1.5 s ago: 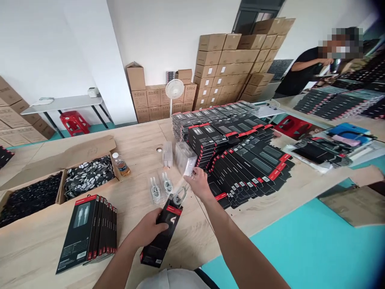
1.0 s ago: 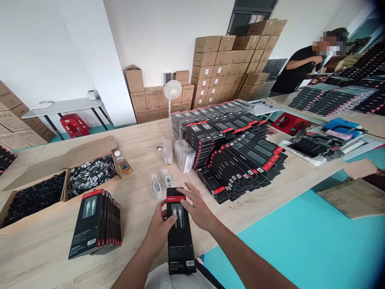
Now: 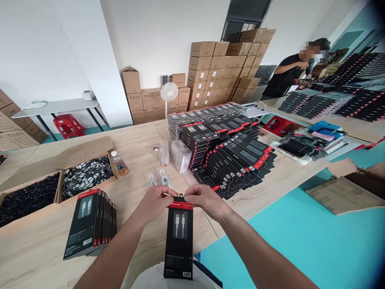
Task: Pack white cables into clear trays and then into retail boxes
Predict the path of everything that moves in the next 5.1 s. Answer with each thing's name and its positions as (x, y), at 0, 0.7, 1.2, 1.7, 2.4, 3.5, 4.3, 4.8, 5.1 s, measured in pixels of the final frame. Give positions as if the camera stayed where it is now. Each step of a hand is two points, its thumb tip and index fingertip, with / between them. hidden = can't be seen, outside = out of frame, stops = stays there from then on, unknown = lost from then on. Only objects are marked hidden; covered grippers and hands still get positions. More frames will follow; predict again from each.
black and red retail box: (179, 239) (139, 221) (130, 215) stops
black and red retail box: hidden (206, 180) (205, 184) (159, 212) (159, 212) (179, 233) (179, 236) (136, 221) (135, 222)
clear tray with white cable: (164, 178) (164, 178) (164, 178) (164, 178) (168, 177) (178, 220) (178, 225) hidden hidden
left hand: (174, 199)/(180, 198) (135, 210)/(135, 199) (170, 203)/(171, 193) (155, 212)/(157, 203) (155, 210)/(156, 202) (170, 198)/(172, 201) (172, 207)/(176, 202) (128, 202)/(130, 195) (138, 199)/(140, 189)
right hand: (184, 197)/(186, 198) (210, 187)/(209, 191) (210, 194)/(207, 198) (172, 189)/(170, 193) (164, 159)/(167, 154) (185, 198)/(181, 197) (186, 206)/(180, 203) (192, 191)/(195, 187) (203, 191)/(208, 191)

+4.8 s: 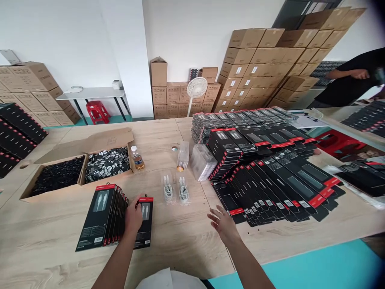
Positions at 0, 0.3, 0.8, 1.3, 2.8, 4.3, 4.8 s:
black and red retail box: (227, 201) (227, 201) (188, 241) (168, 224) (188, 261) hidden (128, 213)
clear tray with white cable: (183, 190) (183, 190) (183, 190) (184, 192) (189, 245) hidden hidden
left hand: (139, 203)/(142, 195) (150, 204)/(153, 194) (188, 226)/(189, 213) (167, 219)/(167, 211) (186, 226)/(186, 221) (84, 243)/(87, 238) (102, 220)/(105, 213)
right hand: (211, 209)/(214, 205) (224, 211)/(230, 212) (206, 225)/(208, 238) (177, 181)/(181, 169) (200, 226)/(199, 223) unknown

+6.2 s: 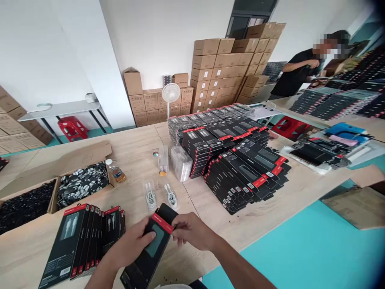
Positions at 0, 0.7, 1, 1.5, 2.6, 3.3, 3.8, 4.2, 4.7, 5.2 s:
black and red retail box: (149, 247) (154, 236) (163, 233) (163, 253) (163, 262) (110, 230) stops
black and red retail box: hidden hidden hidden hidden hidden hidden hidden (220, 190) (143, 224) (153, 228)
clear tray with white cable: (171, 196) (170, 192) (165, 189) (161, 239) (160, 249) hidden hidden hidden hidden hidden
left hand: (153, 232)/(156, 214) (154, 222)/(153, 215) (161, 216)/(161, 207) (158, 234)/(153, 211) (154, 226)/(158, 226) (72, 256)/(72, 238) unknown
right hand: (174, 228)/(174, 229) (164, 175)/(169, 167) (160, 175)/(167, 162) (167, 221)/(164, 208) (166, 228)/(161, 224) (121, 219)/(121, 206) (242, 196)/(260, 192) (232, 203)/(235, 205) (166, 188)/(168, 181) unknown

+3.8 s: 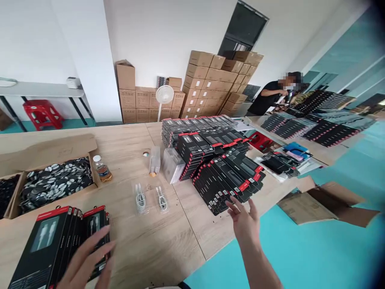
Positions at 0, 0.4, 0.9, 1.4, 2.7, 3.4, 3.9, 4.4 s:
black and red retail box: hidden (212, 192) (134, 228) (145, 233) (163, 273) (147, 241) (91, 233) (91, 233)
clear tray with white cable: (162, 199) (162, 199) (161, 197) hidden (164, 260) (145, 227) hidden hidden
right hand: (231, 198)/(244, 195) (223, 204)/(224, 206) (158, 189)/(159, 181) unknown

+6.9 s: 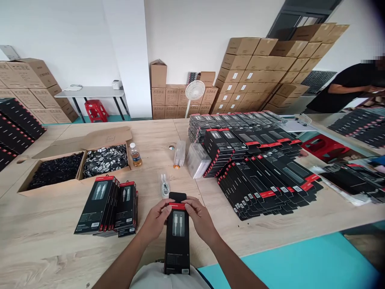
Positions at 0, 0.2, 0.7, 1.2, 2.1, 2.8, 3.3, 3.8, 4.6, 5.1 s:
black and red retail box: (177, 237) (178, 237) (180, 238) (178, 232) (186, 194) (126, 200) stops
black and red retail box: hidden hidden hidden hidden hidden hidden hidden (257, 183) (163, 214) (160, 207)
clear tray with white cable: (178, 224) (180, 224) (183, 226) (180, 219) (188, 183) hidden hidden hidden hidden hidden
clear tray with white cable: (165, 186) (165, 186) (165, 186) (165, 186) (165, 186) (165, 186) (165, 186) (165, 186) (166, 184) (173, 176)
left hand: (174, 208)/(176, 202) (176, 202)/(173, 201) (179, 202)/(183, 199) (179, 210)/(178, 198) (192, 178)/(188, 171) (105, 207)/(105, 196) unknown
right hand: (186, 204)/(181, 202) (188, 204)/(187, 203) (187, 202)/(188, 201) (188, 212)/(184, 200) (195, 194)/(193, 178) (137, 205)/(138, 197) (266, 207)/(276, 207) (259, 198)/(265, 201) (167, 172)/(167, 174) unknown

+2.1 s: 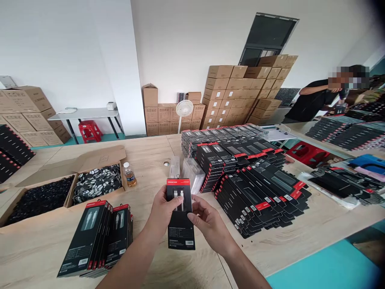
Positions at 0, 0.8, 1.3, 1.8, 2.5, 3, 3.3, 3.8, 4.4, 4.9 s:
black and red retail box: (180, 214) (117, 227) stops
black and red retail box: hidden hidden hidden (248, 195) (158, 240) (155, 231) (162, 231) (175, 257) (175, 259) (174, 265)
clear tray with white cable: (160, 205) (160, 205) (160, 205) (160, 205) (160, 204) (167, 194) (171, 188) (180, 204) (176, 230) (175, 250)
left hand: (184, 196)/(180, 189) (93, 238)/(94, 225) unknown
right hand: (188, 213)/(186, 196) (130, 231)/(130, 222) (259, 220)/(269, 218) (252, 210)/(258, 213) (161, 191)/(162, 193) unknown

